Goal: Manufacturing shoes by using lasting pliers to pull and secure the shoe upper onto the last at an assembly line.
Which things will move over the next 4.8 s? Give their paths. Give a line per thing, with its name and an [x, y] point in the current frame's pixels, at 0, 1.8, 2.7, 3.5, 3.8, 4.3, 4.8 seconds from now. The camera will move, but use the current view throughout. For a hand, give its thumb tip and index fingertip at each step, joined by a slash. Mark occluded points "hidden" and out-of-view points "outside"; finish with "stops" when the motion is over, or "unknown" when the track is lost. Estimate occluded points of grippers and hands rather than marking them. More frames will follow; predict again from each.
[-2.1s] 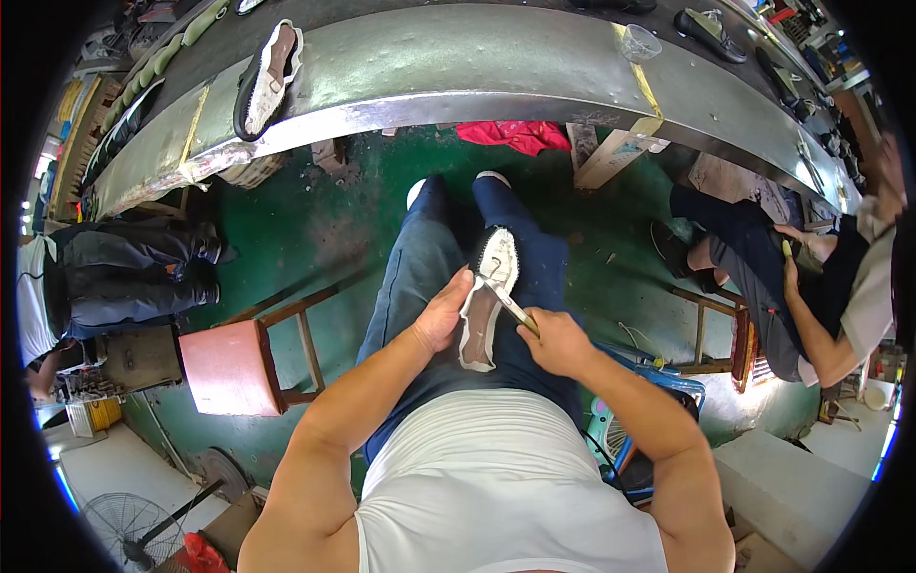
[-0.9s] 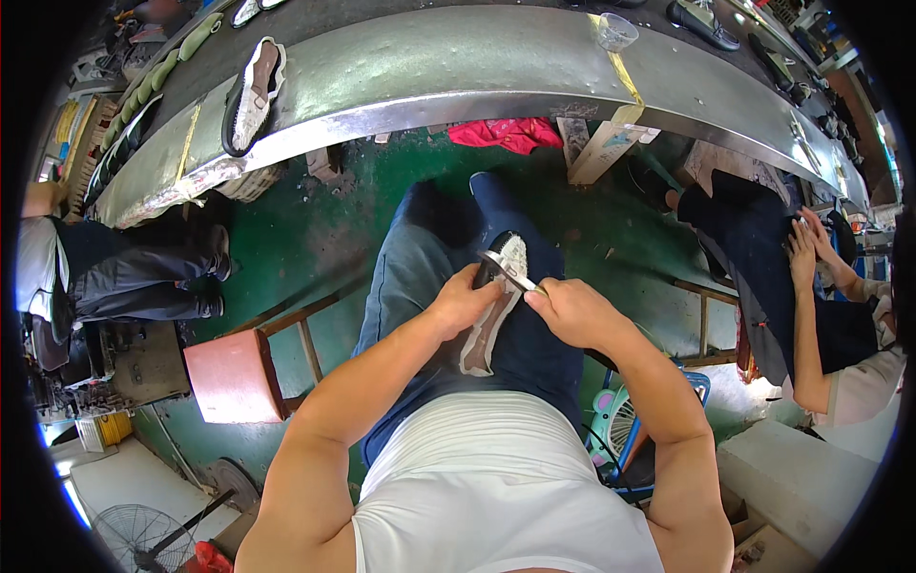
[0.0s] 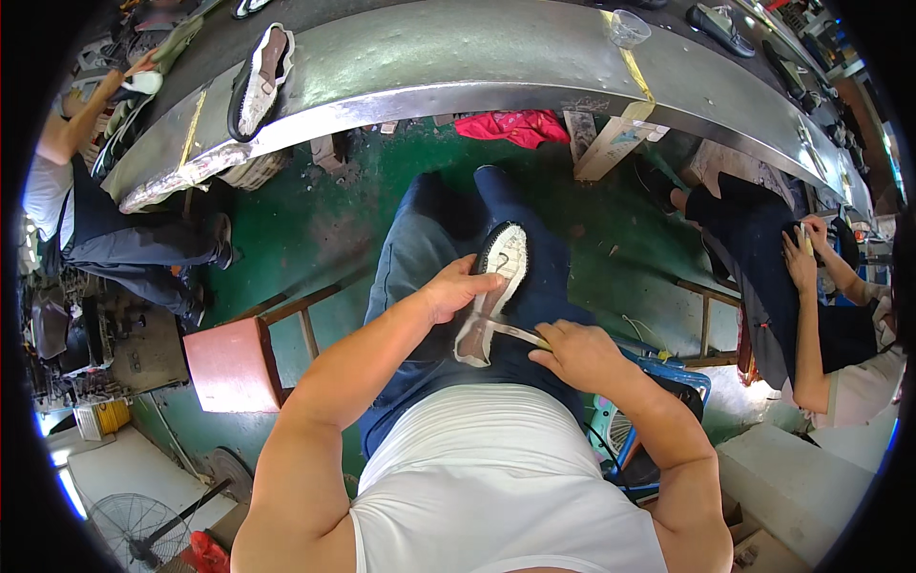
metal lasting pliers: [515, 334] [542, 266] [542, 280] [549, 278] [543, 271] [556, 259] [538, 231]
black loafer on a last: [491, 294] [487, 290] outside outside stops
black loafer on a last: [261, 82] [261, 82] [261, 82] [261, 82] [254, 78] [462, 301] [470, 308]
left hand: [506, 279]/[504, 264] [489, 264]/[490, 259] outside [324, 22]/[312, 4] [257, 81]/[236, 98] [442, 317]/[439, 273] [521, 271]/[509, 241]
right hand: [538, 355]/[548, 338] [550, 286]/[552, 309] [553, 287]/[538, 310] [561, 280]/[543, 307] [555, 277]/[538, 302] [539, 288]/[554, 287] [531, 256]/[541, 261]

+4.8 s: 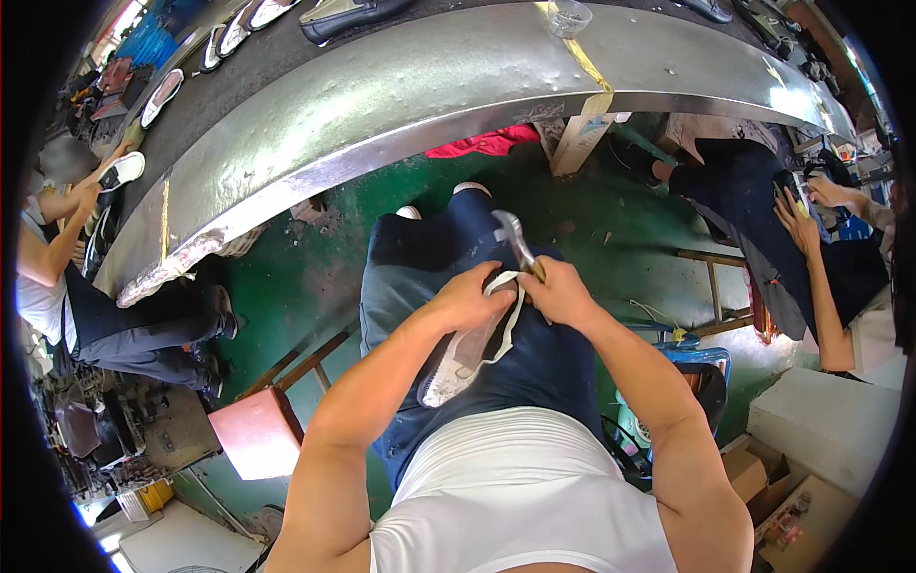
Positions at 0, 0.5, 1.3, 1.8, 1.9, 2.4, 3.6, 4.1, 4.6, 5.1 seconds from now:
metal lasting pliers: [521, 249] [518, 328] [471, 304] [530, 317] [503, 314] [472, 303] [537, 293] [531, 353] [502, 350] [534, 323]
black loafer on a last: [471, 340] [449, 325] [443, 325] [468, 355] [479, 367] [472, 358] [490, 318] [500, 321] [496, 312] [502, 312]
left hand: [512, 295]/[495, 266] [441, 298]/[423, 250] [422, 292]/[417, 259] [478, 391]/[442, 326] [486, 401]/[456, 341] [489, 387]/[440, 334] [468, 314]/[477, 313] [479, 367]/[469, 308] [446, 308]/[466, 306] [487, 332]/[487, 297]
right hand: [519, 277]/[531, 278] [526, 364]/[519, 346] [485, 327]/[494, 314] [511, 361]/[508, 330] [494, 354]/[488, 324] [471, 336]/[466, 315] [515, 321]/[528, 309] [554, 374]/[543, 344] [527, 371]/[527, 354] [556, 344]/[559, 329]

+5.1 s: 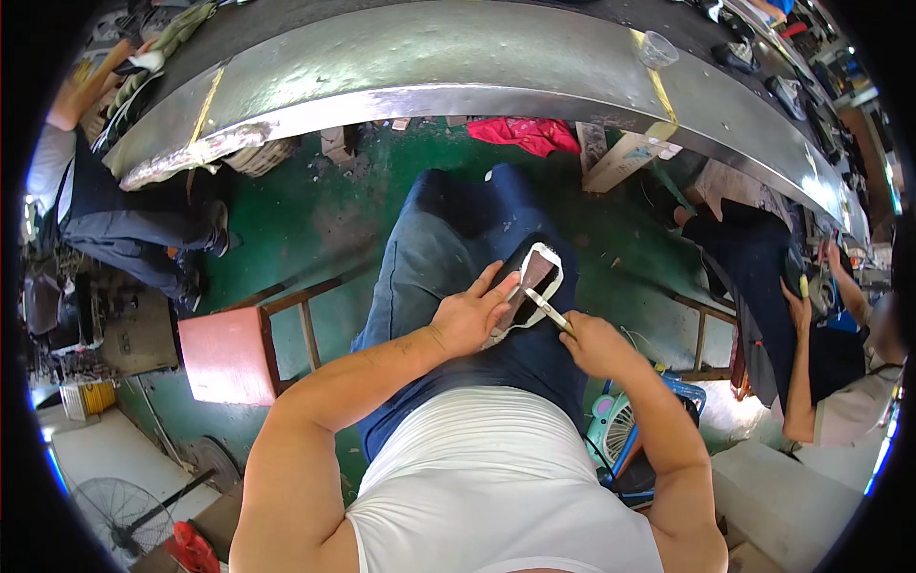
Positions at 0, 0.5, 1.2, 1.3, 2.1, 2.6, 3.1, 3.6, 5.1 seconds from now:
metal lasting pliers: [548, 309] [542, 281] [507, 335] [511, 328] [568, 310] [543, 315] [546, 299] [547, 284] [564, 307]
left hand: [503, 305]/[512, 272] [500, 322]/[508, 280] [490, 341]/[482, 280] [489, 343]/[483, 277] [518, 279]/[501, 234] [497, 279]/[490, 283] [506, 287]/[495, 291] [489, 257]/[495, 267] [522, 261]/[514, 259]
right hand: [564, 335]/[569, 322] [549, 300]/[562, 299] [520, 349]/[530, 339] [526, 348]/[536, 340] [568, 346]/[567, 335] [544, 336]/[539, 329] [560, 332]/[563, 332] [561, 314]/[573, 311] [566, 321]/[557, 335]

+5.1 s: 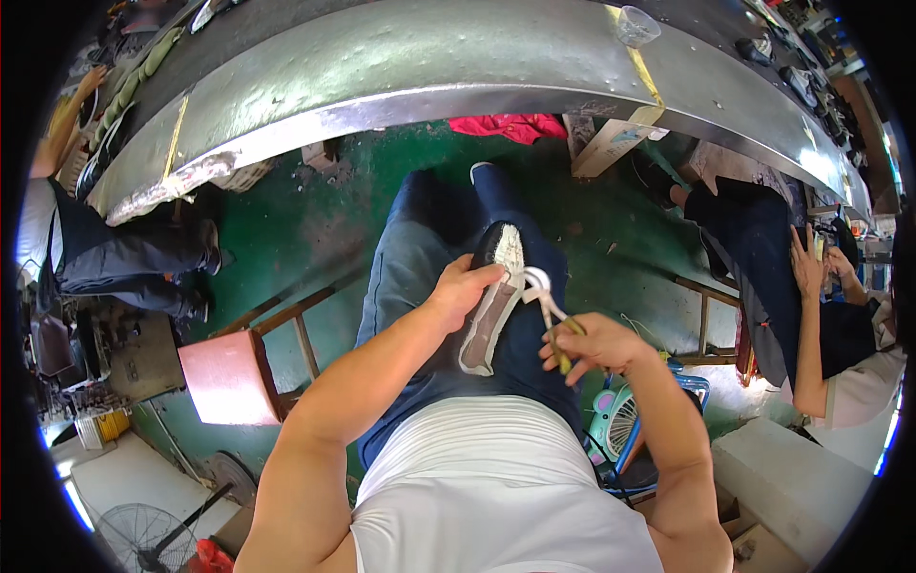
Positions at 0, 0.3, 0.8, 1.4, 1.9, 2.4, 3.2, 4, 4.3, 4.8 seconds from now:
metal lasting pliers: [550, 312] [525, 265] [523, 272] [521, 332] [534, 346] [522, 310] [558, 288] [531, 354] [533, 352] [539, 330]
black loafer on a last: [491, 298] [492, 301] [491, 304] [492, 302] [499, 299] [494, 306] [490, 295] [487, 170] [488, 142] outside
left hand: [503, 267]/[497, 263] [505, 271]/[493, 267] [505, 281]/[492, 272] [510, 281]/[498, 269] [506, 302]/[484, 261] [493, 343]/[459, 279] [492, 302]/[463, 269] [428, 151]/[510, 147] [427, 122]/[511, 115] outside
right hand: [552, 327]/[545, 341] [533, 282]/[544, 291] [536, 292]/[550, 298] [540, 354]/[545, 338] [553, 365]/[558, 353] [537, 334]/[548, 334] [562, 290]/[548, 309] [541, 374]/[557, 354] [542, 371]/[559, 353] [549, 347]/[563, 328]

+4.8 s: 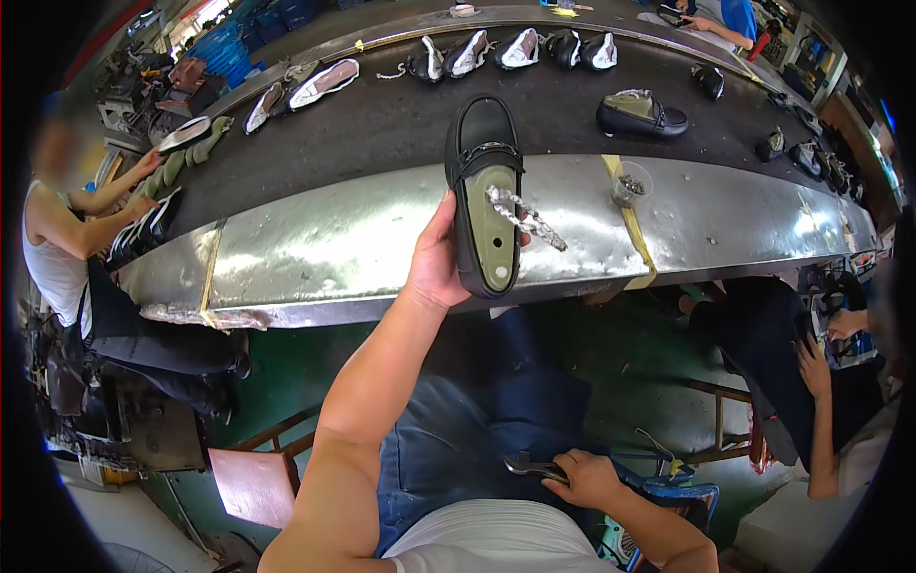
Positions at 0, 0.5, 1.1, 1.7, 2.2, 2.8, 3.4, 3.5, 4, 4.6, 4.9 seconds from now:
metal lasting pliers: [537, 468] [534, 443] [533, 420] [533, 398] hidden hidden [528, 420] [528, 428] [539, 464] [550, 438] [490, 419]
black loafer on a last: [485, 196] [495, 156] [532, 112] [567, 117] stops
black loafer on a last: [425, 60] [425, 60] [425, 60] [444, 59] [407, 81] [368, 90] [317, 214] [322, 236] [335, 204] [450, 445] [464, 458]
black loafer on a last: [323, 83] [323, 83] [323, 83] [323, 83] [323, 83] [341, 78] [279, 189] [273, 211] [279, 217] stops
left hand: [440, 188]/[501, 186] [458, 134]/[512, 143] [525, 108]/[522, 113] [454, 69]/[432, 81] [380, 80]/[367, 86] [346, 93]/[331, 98] [283, 230]/[269, 236] [286, 267]/[265, 251] [351, 186]/[329, 161] [438, 432]/[415, 369] [463, 443]/[456, 394]
right hand: [545, 483]/[559, 465] [542, 458]/[557, 442] [538, 438]/[552, 421] [533, 410]/[548, 395] [539, 393]/[545, 374] [524, 389]/[532, 372] [524, 433]/[535, 423] [524, 442]/[535, 432] [533, 478]/[545, 464] [538, 469]/[548, 453] [482, 450]/[495, 422]

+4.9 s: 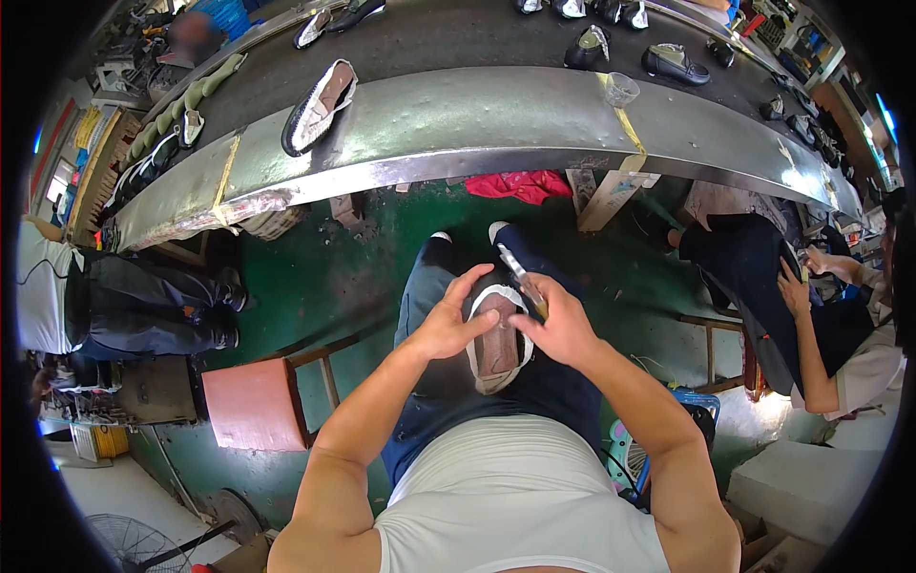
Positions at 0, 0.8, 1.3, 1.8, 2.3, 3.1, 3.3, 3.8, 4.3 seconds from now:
metal lasting pliers: [524, 282] [529, 330] [510, 316] [557, 362] [584, 330] [571, 326] [549, 367] [520, 368] [538, 328]
black loafer on a last: [495, 332] [489, 332] [483, 336] [463, 294] [501, 296] [525, 332] [526, 332] [515, 325] [520, 321]
left hand: [495, 315]/[487, 266] [481, 298]/[478, 265] [472, 302]/[471, 271] [487, 322]/[447, 247] [503, 282]/[486, 227] [504, 372]/[492, 318] [511, 381]/[488, 321] [479, 324]/[486, 317] [503, 333]/[495, 310]
right hand: [516, 316]/[528, 287] [522, 346]/[519, 349] [519, 336]/[524, 326] [561, 382]/[555, 368] [569, 355]/[569, 341] [572, 362]/[578, 344] [573, 380]/[569, 355] [542, 389]/[545, 376] [564, 347]/[565, 330]

